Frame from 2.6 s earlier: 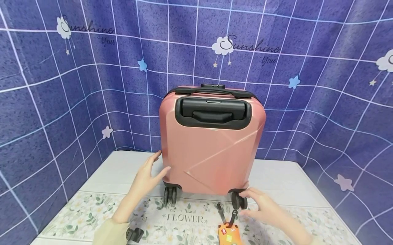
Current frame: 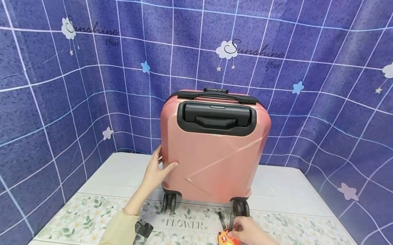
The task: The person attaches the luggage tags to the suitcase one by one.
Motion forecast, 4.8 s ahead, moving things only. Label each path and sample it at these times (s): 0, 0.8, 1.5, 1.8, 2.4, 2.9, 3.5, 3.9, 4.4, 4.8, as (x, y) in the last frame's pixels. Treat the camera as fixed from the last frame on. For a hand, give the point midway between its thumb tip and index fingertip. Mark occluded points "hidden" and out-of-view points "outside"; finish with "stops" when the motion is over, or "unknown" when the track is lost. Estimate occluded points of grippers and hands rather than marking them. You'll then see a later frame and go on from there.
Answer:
orange luggage tag with black strap: (230, 240) (232, 241) (235, 238) (236, 236) (237, 234) (239, 228) (239, 221) (240, 214) (244, 205) (246, 202)
right hand: (227, 234) (229, 235) (232, 226) (231, 224) (232, 217) (234, 210) (237, 204) (240, 197) (245, 190) (248, 185)

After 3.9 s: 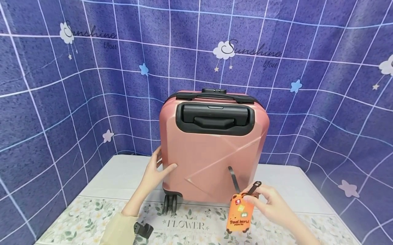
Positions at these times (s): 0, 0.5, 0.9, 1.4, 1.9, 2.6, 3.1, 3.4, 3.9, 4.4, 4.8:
orange luggage tag with black strap: (240, 213) (244, 204) (246, 201) (246, 191) (245, 182) (245, 168) (250, 157) (249, 151) (248, 139) (246, 131) (242, 124)
right hand: (240, 197) (245, 189) (248, 184) (247, 173) (246, 165) (244, 149) (249, 137) (248, 130) (242, 117) (238, 108) (232, 103)

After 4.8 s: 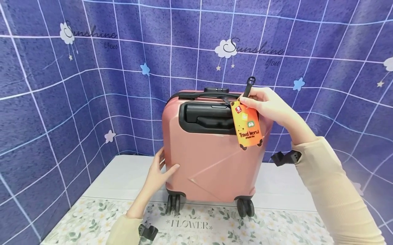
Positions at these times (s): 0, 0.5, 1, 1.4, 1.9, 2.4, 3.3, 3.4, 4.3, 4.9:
orange luggage tag with black strap: (246, 124) (236, 123) (238, 121) (238, 115) (236, 113) (235, 114) stops
right hand: (236, 103) (233, 105) (231, 101) (227, 96) (225, 93) (225, 94) (227, 96) stops

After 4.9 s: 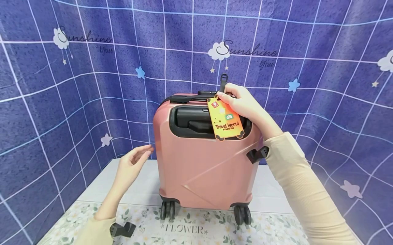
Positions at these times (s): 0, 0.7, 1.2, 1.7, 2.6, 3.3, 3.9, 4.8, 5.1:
left hand: (147, 150) (147, 131) (149, 116) (154, 104) (172, 87) (195, 80) (205, 81) (201, 89) (200, 86)

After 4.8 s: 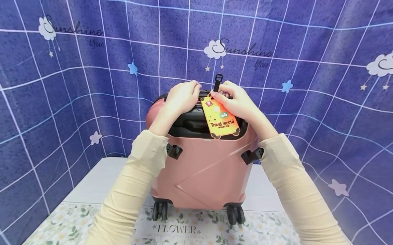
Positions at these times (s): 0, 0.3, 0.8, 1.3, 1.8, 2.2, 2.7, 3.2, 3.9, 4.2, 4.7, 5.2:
orange luggage tag with black strap: (220, 117) (221, 117) (220, 119) (215, 116) (215, 117) (214, 118) (212, 116) (210, 116) (209, 117) (209, 118) (208, 116) (211, 115)
right hand: (214, 98) (212, 97) (209, 97) (211, 96) (211, 95) (210, 98) (208, 97) (210, 96) (210, 96) (211, 96) (210, 92) (211, 84)

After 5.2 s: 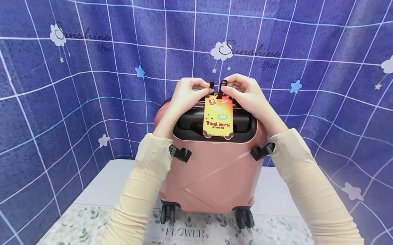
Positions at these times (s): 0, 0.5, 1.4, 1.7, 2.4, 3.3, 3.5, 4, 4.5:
orange luggage tag with black strap: (218, 117) (218, 120) (224, 121) (224, 121) (224, 122) (221, 121) (219, 121) (218, 121) (215, 121)

